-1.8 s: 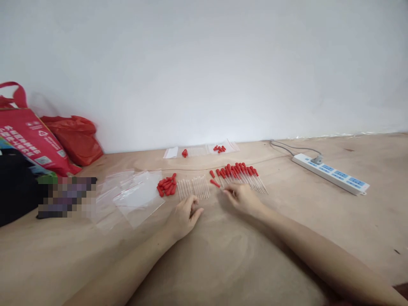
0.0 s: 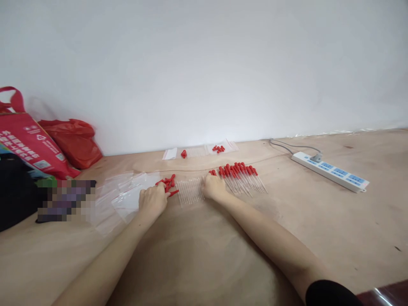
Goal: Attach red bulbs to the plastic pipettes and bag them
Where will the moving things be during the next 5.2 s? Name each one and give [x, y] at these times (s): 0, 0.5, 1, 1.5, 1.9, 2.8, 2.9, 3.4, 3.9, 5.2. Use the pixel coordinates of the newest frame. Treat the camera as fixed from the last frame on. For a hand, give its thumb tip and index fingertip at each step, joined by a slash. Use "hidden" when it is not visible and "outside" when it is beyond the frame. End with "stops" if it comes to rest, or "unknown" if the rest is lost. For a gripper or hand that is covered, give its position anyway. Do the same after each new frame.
red rubber bulb: [173, 193] [174, 192] [203, 208] [201, 204] [199, 206] [201, 216] [202, 218] [212, 182] [216, 171] hidden
clear pipette tube: hidden [224, 195] [216, 198] [214, 202] [213, 204] [214, 213] [215, 215] [222, 189] hidden hidden
left hand: [168, 192]/[165, 191] [174, 193]/[173, 193] [202, 207]/[201, 208] [203, 207]/[206, 204] [203, 206]/[206, 206] [208, 216]/[209, 218] [208, 217]/[210, 220] [200, 205]/[200, 195] [204, 211]/[205, 212] [204, 211]/[209, 204]
right hand: [206, 184]/[207, 181] [230, 198]/[224, 192] [224, 202]/[220, 202] [221, 205]/[217, 205] [218, 209]/[214, 209] [218, 213]/[214, 217] [217, 213]/[214, 217] [223, 189]/[221, 193] [221, 176]/[220, 175] [227, 202]/[221, 201]

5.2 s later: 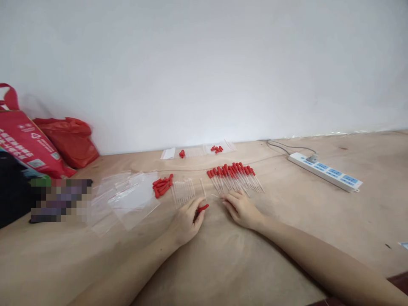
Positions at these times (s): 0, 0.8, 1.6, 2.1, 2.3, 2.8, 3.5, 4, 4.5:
red rubber bulb: [202, 209] [199, 209] [202, 219] [204, 211] [218, 180] hidden hidden hidden hidden
clear pipette tube: [218, 196] [212, 210] [213, 216] [216, 213] [226, 188] hidden hidden hidden hidden
pile of red rubber bulbs: [163, 185] [163, 185] [163, 185] [163, 185] [163, 185] [163, 185] [171, 181] [176, 178] [187, 181]
row of clear pipette tubes: [186, 190] [186, 190] [186, 190] [186, 190] [188, 191] [191, 186] [201, 189] stops
left hand: [202, 211]/[207, 204] [203, 209]/[205, 211] [207, 218]/[207, 222] [196, 204]/[197, 201] [184, 194]/[184, 186] [204, 198]/[203, 188] [182, 179]/[176, 173] [182, 184]/[181, 179] [189, 180]/[188, 175]
right hand: [224, 202]/[219, 201] [218, 213]/[212, 211] [217, 215]/[217, 221] [217, 211]/[216, 214] [227, 191]/[225, 192] [227, 177]/[225, 173] [220, 180]/[220, 180] [211, 187]/[216, 189] [213, 187]/[217, 189]

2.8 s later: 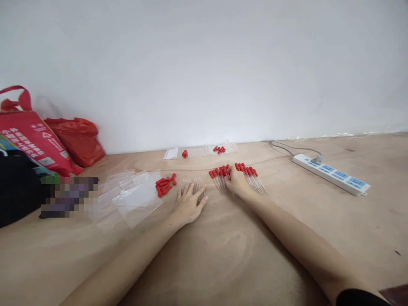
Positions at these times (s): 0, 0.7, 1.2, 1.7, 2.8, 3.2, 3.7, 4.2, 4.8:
red rubber bulb: hidden hidden hidden hidden [190, 202] [193, 208] [193, 206] [196, 214] [194, 214]
clear pipette tube: hidden hidden hidden hidden [219, 189] [209, 202] [206, 205] [209, 210] [207, 211]
pile of red rubber bulbs: [165, 185] [173, 181] [178, 178] [189, 181] [181, 184] stops
row of clear pipette tubes: [193, 186] [201, 188] stops
left hand: [206, 198]/[205, 188] [184, 178]/[178, 172] [184, 184]/[183, 179] [191, 179]/[190, 175] [198, 203]/[193, 201] [200, 211]/[191, 208] [198, 209]/[200, 205] [201, 214]/[204, 217] [201, 214]/[201, 219]
right hand: [229, 178]/[226, 173] [222, 180]/[222, 180] [213, 187]/[217, 189] [214, 187]/[219, 190] [221, 193]/[218, 193] [216, 207]/[210, 204] [213, 211]/[207, 209] [215, 209]/[208, 209] [213, 211]/[210, 214]

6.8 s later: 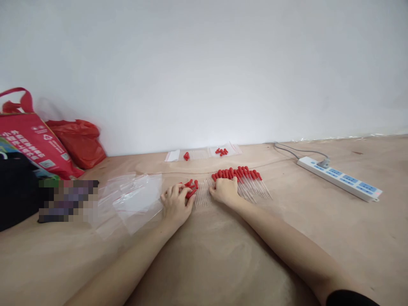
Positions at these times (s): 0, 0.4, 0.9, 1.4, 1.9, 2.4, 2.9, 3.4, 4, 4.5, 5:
red rubber bulb: hidden [187, 194] [198, 205] [197, 210] [198, 217] [199, 220] [214, 178] [211, 178] hidden hidden hidden
clear pipette tube: hidden [210, 180] [210, 205] [209, 211] [210, 214] [210, 217] [222, 185] hidden hidden hidden hidden
red rubber bulb: hidden hidden hidden hidden hidden hidden hidden hidden [190, 183] [196, 208] [197, 206]
left hand: [193, 196]/[191, 193] [192, 193]/[191, 192] [196, 208]/[203, 206] [199, 210]/[202, 211] [203, 217]/[205, 220] [203, 218]/[205, 221] [185, 196]/[185, 193] [187, 193]/[187, 189] [193, 186]/[195, 185] [200, 209]/[203, 206] [199, 208]/[201, 207]
right hand: [212, 186]/[217, 190] [213, 185]/[214, 188] [219, 212]/[213, 209] [216, 216]/[208, 212] [219, 214]/[210, 214] [213, 216]/[211, 220] [219, 183]/[217, 182] [212, 184]/[213, 185] [212, 185]/[215, 186] [218, 210]/[211, 208] [217, 213]/[210, 210]

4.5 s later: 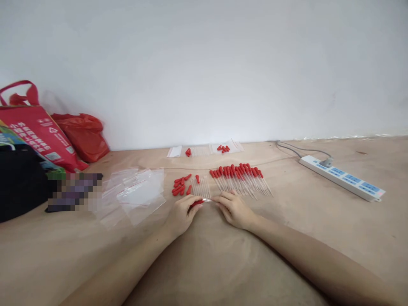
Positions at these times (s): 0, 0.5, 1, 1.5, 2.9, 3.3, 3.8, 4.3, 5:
red rubber bulb: [197, 202] [198, 201] [200, 210] [200, 213] hidden hidden hidden hidden hidden
clear pipette tube: [209, 201] [210, 202] [211, 210] [210, 211] hidden hidden hidden hidden hidden
red rubber bulb: [198, 178] [198, 178] [198, 178] [198, 178] [198, 178] [195, 174] [199, 204] [197, 203] [199, 214]
clear pipette tube: hidden hidden hidden hidden hidden [205, 180] [215, 200] [210, 206] [212, 211]
left hand: [200, 204]/[203, 200] [200, 202]/[202, 202] [204, 212]/[206, 214] [205, 214]/[206, 216] [196, 176]/[191, 179] [199, 174]/[196, 176] [201, 207]/[201, 205] [201, 205]/[198, 202] [204, 215]/[206, 217]
right hand: [219, 205]/[212, 203] [217, 208]/[210, 205] [218, 210]/[211, 210] [214, 212]/[212, 216] [208, 183]/[212, 186] [207, 181]/[210, 184] [221, 204]/[215, 203] [217, 211]/[212, 209] [220, 211]/[209, 211]

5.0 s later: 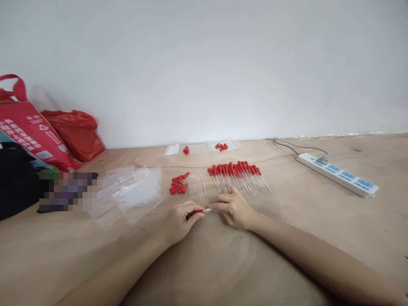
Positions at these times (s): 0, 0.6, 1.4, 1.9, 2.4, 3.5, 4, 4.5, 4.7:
red rubber bulb: [197, 212] [198, 217] [242, 170] hidden hidden hidden hidden hidden hidden
red rubber bulb: hidden hidden hidden [183, 188] [188, 187] [198, 204] [200, 210] [198, 215] [201, 215]
clear pipette tube: hidden hidden hidden hidden hidden [211, 203] [211, 208] [211, 212] [211, 212]
left hand: [202, 213]/[205, 215] [205, 216]/[205, 220] [190, 200]/[187, 195] [186, 190]/[185, 188] [186, 190]/[188, 189] [200, 206]/[202, 207] [204, 211]/[206, 214] [205, 215]/[205, 218] [205, 214]/[206, 217]
right hand: [218, 209]/[207, 209] [212, 214]/[210, 218] [240, 173]/[240, 170] [208, 182]/[211, 182] [208, 183]/[211, 184] [221, 206]/[211, 202] [219, 209]/[210, 209] [216, 212]/[212, 215] [215, 212]/[212, 215]

